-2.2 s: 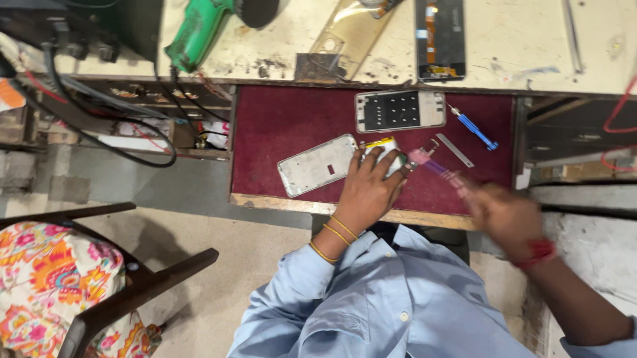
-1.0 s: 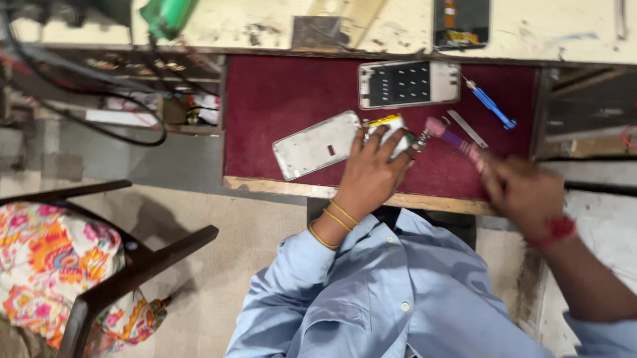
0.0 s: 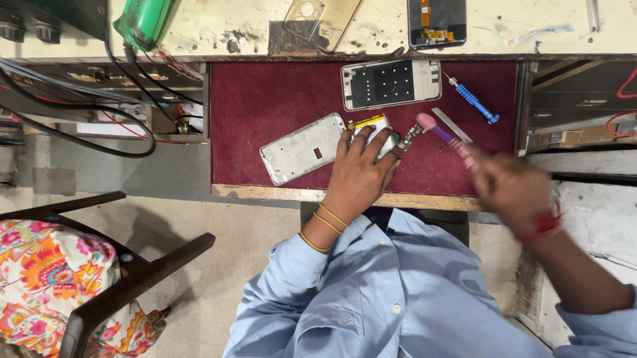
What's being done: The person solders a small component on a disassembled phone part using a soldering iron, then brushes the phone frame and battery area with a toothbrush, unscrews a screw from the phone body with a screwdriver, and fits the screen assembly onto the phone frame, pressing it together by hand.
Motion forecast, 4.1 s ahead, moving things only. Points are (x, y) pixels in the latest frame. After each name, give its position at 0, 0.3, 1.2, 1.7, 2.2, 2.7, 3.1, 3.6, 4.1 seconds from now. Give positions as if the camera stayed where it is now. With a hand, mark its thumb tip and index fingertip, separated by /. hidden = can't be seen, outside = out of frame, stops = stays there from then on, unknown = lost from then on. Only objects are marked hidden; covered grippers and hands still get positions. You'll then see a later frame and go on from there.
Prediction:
pink and purple toothbrush: (459, 148) (438, 166) (456, 149) (451, 152) (452, 152) (451, 157) (446, 157) (436, 163) (445, 153)
small black circuit board: (412, 134) (418, 128) (412, 135) (422, 126) (422, 126) (422, 127) (409, 141) (418, 128) (410, 136)
right hand: (466, 166)/(459, 148) (462, 176)/(456, 156) (469, 169)/(463, 154) (468, 169)/(463, 151) (472, 160)/(467, 144) (473, 167)/(486, 171) (464, 174)/(456, 152) (454, 176)/(446, 156) (459, 171)/(455, 152)

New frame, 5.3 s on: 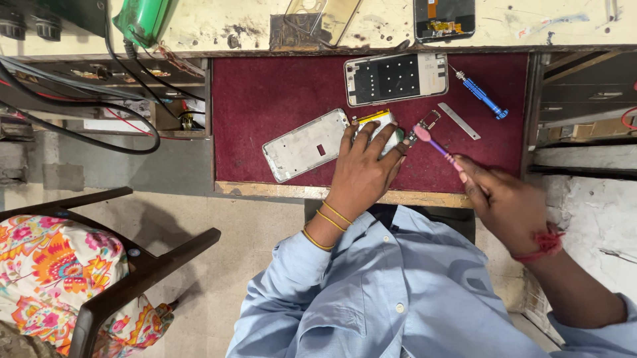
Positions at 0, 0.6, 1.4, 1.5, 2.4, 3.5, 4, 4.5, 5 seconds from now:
pink and purple toothbrush: (452, 160) (456, 160) (465, 143) (442, 164) (442, 160) (466, 146) (463, 148) (483, 144) (484, 144)
small black circuit board: (423, 126) (423, 125) (418, 129) (424, 124) (425, 123) (418, 130) (417, 130) (429, 123) (394, 124)
left hand: (401, 160)/(405, 140) (401, 160)/(406, 142) (401, 160)/(405, 141) (401, 160)/(404, 142) (401, 160)/(403, 143) (402, 160)/(406, 142) (402, 160)/(406, 141) (430, 133)/(421, 114) (398, 116)/(408, 100)
right hand: (467, 176)/(462, 156) (469, 175)/(464, 157) (468, 162)/(464, 145) (459, 174)/(453, 153) (461, 170)/(455, 151) (479, 169)/(476, 150) (473, 167)/(469, 149) (487, 159)/(493, 141) (489, 159)/(493, 143)

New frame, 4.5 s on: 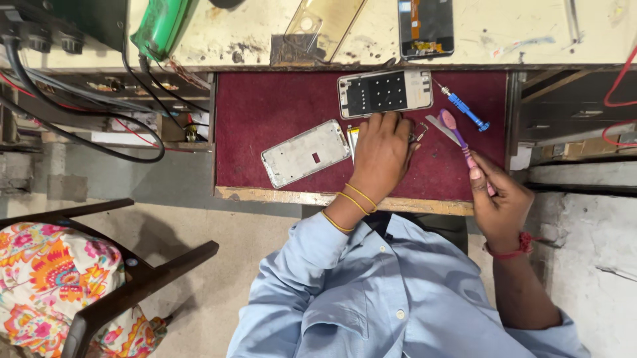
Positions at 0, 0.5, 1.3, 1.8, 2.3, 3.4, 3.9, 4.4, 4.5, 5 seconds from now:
pink and purple toothbrush: (468, 155) (469, 155) (414, 180) (423, 179) (421, 180) (419, 191) (424, 192) (424, 183) (411, 188) (421, 185)
small black circuit board: (417, 134) (385, 135) (389, 166) (407, 175) (399, 170) (391, 172) (397, 174) (391, 174) (394, 175) (387, 178)
left hand: (419, 144)/(409, 126) (388, 127)/(398, 113) (374, 151)/(386, 127) (391, 156)/(404, 132) (387, 153)/(399, 131) (387, 158)/(399, 134) (391, 158)/(407, 136) (390, 163)/(407, 140) (390, 165)/(408, 141) (384, 162)/(399, 139)
right hand: (472, 169)/(477, 152) (474, 169)/(478, 154) (423, 199)/(421, 178) (428, 199)/(428, 177) (428, 198)/(427, 176) (428, 205)/(427, 185) (430, 206)/(428, 185) (430, 198)/(431, 178) (423, 204)/(419, 183) (429, 201)/(428, 178)

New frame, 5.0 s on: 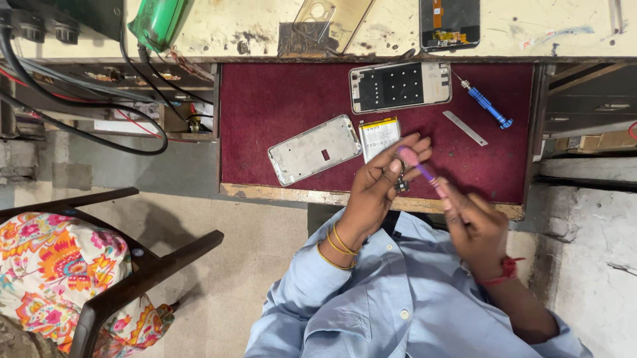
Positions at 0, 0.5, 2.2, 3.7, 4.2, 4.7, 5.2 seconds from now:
pink and purple toothbrush: (436, 184) (427, 209) (492, 153) (430, 135) stops
small black circuit board: (400, 175) (381, 160) (519, 7) (502, 18) stops
white phone midframe with orange flex cable: (315, 150) (315, 150) (315, 150) (320, 155) (321, 152) (320, 157) (350, 161)
silver phone battery with yellow edge: (380, 139) (380, 139) (380, 139) (387, 143) (388, 133) (416, 113) (422, 112)
phone back cover with black lining: (400, 87) (400, 87) (400, 87) (400, 87) (401, 77) (398, 72) (398, 72)
left hand: (399, 160)/(414, 135) (375, 146)/(394, 127) outside (302, 152)/(352, 126) (316, 157)/(342, 122) (350, 174)/(329, 120) (354, 183)/(324, 113)
right hand: (443, 200)/(444, 177) (436, 219)/(429, 196) (453, 169)/(459, 155) (389, 173)/(388, 145) (390, 173)/(389, 125) (409, 153)/(413, 108) (392, 187)/(395, 129)

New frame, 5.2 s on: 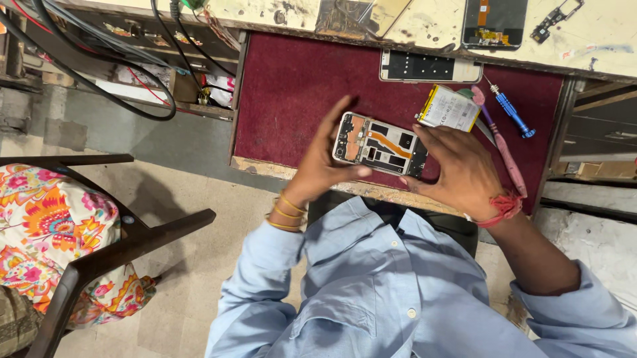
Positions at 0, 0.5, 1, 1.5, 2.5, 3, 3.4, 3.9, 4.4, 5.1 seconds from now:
blue precision screwdriver: (512, 111) (512, 111) (539, 106) (545, 123) (494, 144) (488, 140) (501, 120) (459, 120) (436, 120) (441, 128)
left hand: (371, 173)/(350, 98) (359, 174)/(359, 117) (359, 174)/(358, 117) (361, 158)/(354, 114) (373, 141)/(371, 138) (343, 133)/(342, 117) (347, 137)/(344, 117) stops
right hand: (405, 183)/(418, 124) (481, 140)/(500, 116) (547, 128)/(556, 119) (566, 120)/(565, 117) (495, 136)/(511, 124) (493, 128)/(506, 112) (480, 127)/(525, 95) (441, 123)/(466, 100) (421, 130)/(430, 104) (426, 132)/(442, 108)

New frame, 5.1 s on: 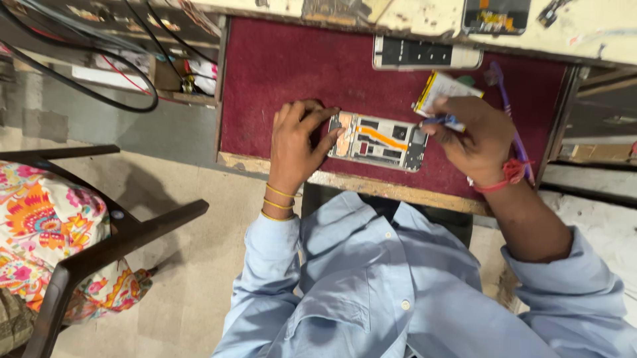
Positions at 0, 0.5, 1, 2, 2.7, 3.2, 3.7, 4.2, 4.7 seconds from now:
blue precision screwdriver: (438, 120) (444, 123) (431, 127) (438, 122) (441, 121) (445, 114) (426, 127) (434, 123) (437, 119)
right hand: (422, 124)/(439, 99) (421, 128)/(433, 110) (415, 134)/(430, 108) (419, 128)/(435, 107) (421, 124)/(432, 103) (424, 122)/(440, 88) (415, 135)/(431, 110) (419, 127)/(430, 106) (423, 124)/(433, 101)

